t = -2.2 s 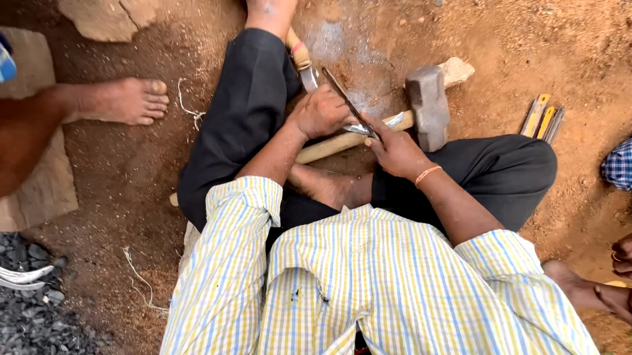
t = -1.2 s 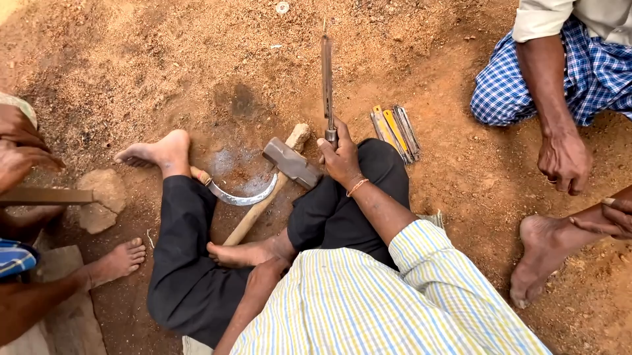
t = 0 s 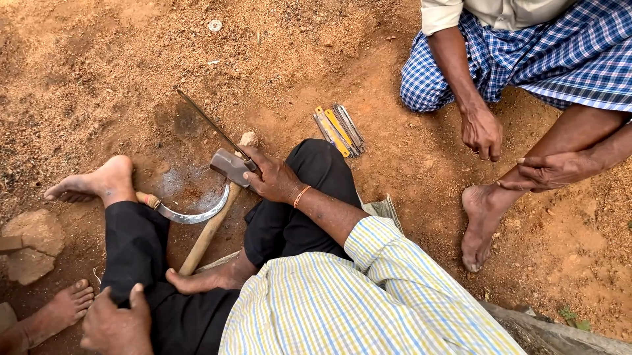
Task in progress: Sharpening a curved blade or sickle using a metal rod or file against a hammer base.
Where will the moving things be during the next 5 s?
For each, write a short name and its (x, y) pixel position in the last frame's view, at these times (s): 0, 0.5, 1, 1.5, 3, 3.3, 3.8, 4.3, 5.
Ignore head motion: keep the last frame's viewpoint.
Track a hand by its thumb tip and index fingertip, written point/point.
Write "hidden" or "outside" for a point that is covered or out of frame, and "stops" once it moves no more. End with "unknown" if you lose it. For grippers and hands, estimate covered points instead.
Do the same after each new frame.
metal file with wooden handle: (225, 137) (239, 129) (267, 141) (265, 143) (247, 213) (251, 219) (238, 225) (192, 224) (242, 231)
left hand: (140, 290)/(115, 294) (125, 250)/(100, 252) (147, 216)/(104, 204) (163, 218)/(134, 199) (53, 297)/outside outside (237, 247)/(215, 228) (231, 244)/(223, 242) (185, 247)/(155, 240)
right hand: (246, 175)/(241, 145) (254, 172)/(254, 144) (271, 174)/(274, 151) (273, 175)/(276, 152) (258, 223)/(259, 222) (262, 228)/(263, 217) (259, 240)/(251, 216) (225, 296)/(222, 262) (257, 254)/(259, 246)

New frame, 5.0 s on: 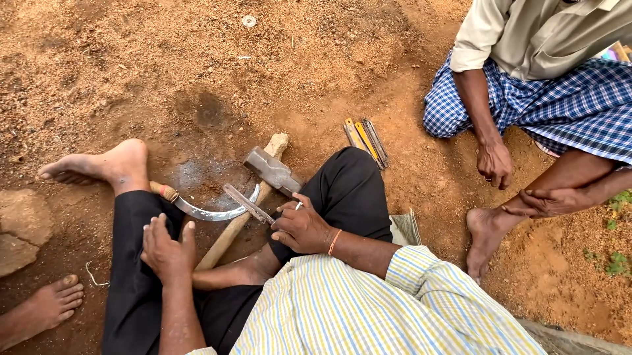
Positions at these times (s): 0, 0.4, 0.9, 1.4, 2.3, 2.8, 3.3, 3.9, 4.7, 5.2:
metal file with wooden handle: (261, 214) (261, 213) (261, 213) (272, 214) (265, 204) (265, 204) (265, 204) (259, 190) (268, 198) (268, 198)
left hand: (195, 226)/(166, 215) (254, 221)/(228, 204) (276, 257)/(271, 244) (289, 253)/(285, 248) (181, 240)/(145, 232) (213, 243)/(185, 230) (231, 233)/(208, 216) (258, 230)/(253, 219) (273, 230)/(266, 216) (134, 179)/(79, 171)
right hand: (275, 238)/(276, 230) (290, 262)/(287, 222) (269, 240)/(269, 226) (293, 217)/(290, 206) (314, 87)/(343, 47) (398, 47)/(442, 11) (562, 128)/(588, 121) (270, 212)/(270, 206) (300, 133)/(296, 117) (281, 190)/(278, 169)

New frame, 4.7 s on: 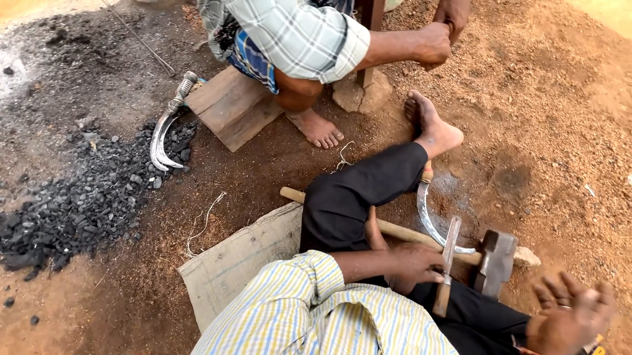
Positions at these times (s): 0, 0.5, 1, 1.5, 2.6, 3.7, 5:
metal file with wooden handle: (447, 264) (447, 264) (458, 274) (461, 270) (536, 287) stops
left hand: (441, 284)/(449, 272) (444, 155)/(444, 122) (413, 162)/(383, 128) (586, 210)/(567, 190) (420, 240)/(423, 216) (435, 236)/(441, 212) (406, 148)/(403, 143)
right hand: (587, 295)/(600, 285) (482, 280)/(499, 272) (458, 284)/(482, 273) (448, 282)/(468, 271) outside outside (491, 300)/(499, 287)

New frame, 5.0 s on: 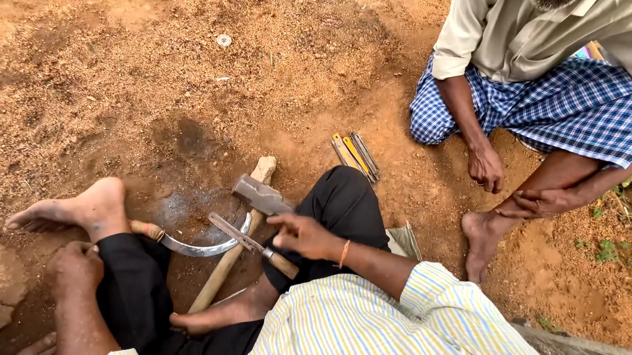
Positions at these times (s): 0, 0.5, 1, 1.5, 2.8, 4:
metal file with wooden handle: (253, 245) (254, 241) (259, 231) (259, 231) (258, 228) (256, 239)
left hand: (96, 249)/(88, 247) (74, 257)/(69, 263) (183, 230)/(147, 211) (148, 315)/(112, 317) (229, 264)/(218, 255) (225, 275)/(215, 266)
right hand: (276, 241)/(269, 220) (279, 266)/(270, 243) (329, 141)/(310, 133) (409, 86)/(386, 58) (270, 249)/(267, 225) (384, 301)/(360, 225)

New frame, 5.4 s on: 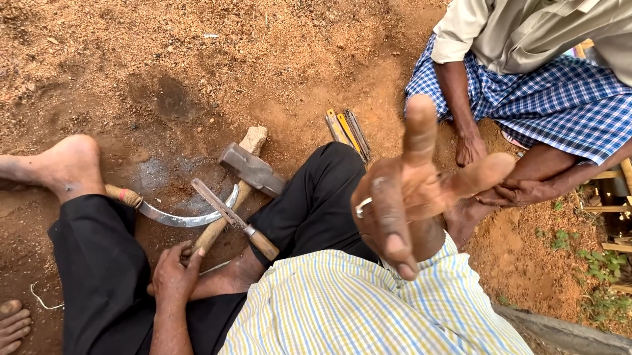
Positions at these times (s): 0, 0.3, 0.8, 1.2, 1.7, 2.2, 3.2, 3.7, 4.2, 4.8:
metal file with wooden handle: (235, 219) (235, 219) (256, 212) (258, 214) (259, 230) (254, 233) (259, 233) (253, 223) (254, 232) (238, 224)
left hand: (200, 253)/(188, 243) (198, 249)/(184, 238) (186, 202)/(149, 188) (224, 214)/(212, 220) (228, 216)/(214, 222) (228, 217)/(214, 225) (227, 219)/(213, 227) (227, 215)/(216, 224) (230, 217)/(216, 228) (233, 218)/(219, 226)
right hand: (521, 159)/(423, 102) (241, 209)/(228, 173) (282, 234)/(269, 205) (292, 235)/(276, 204) (288, 251)/(273, 225) (285, 255)/(267, 229) (295, 254)/(272, 232) (288, 240)/(264, 211) (285, 249)/(269, 226) (271, 240)/(251, 218)

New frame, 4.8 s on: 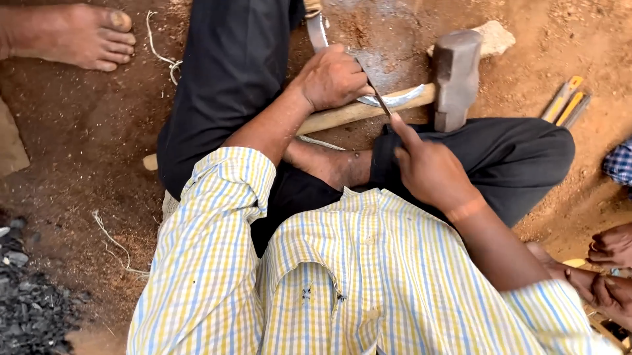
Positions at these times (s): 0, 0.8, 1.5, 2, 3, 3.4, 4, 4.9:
metal file with wooden handle: (386, 111) (409, 132) (372, 91) (400, 131) (398, 130) (400, 126) (384, 84) (402, 130)
right hand: (398, 154)/(398, 115) (423, 165)/(425, 125) (384, 133)/(384, 96) (408, 171)/(405, 134) (408, 172)/(407, 132) (411, 174)/(406, 131) (395, 123)/(393, 79) (411, 174)/(409, 133)

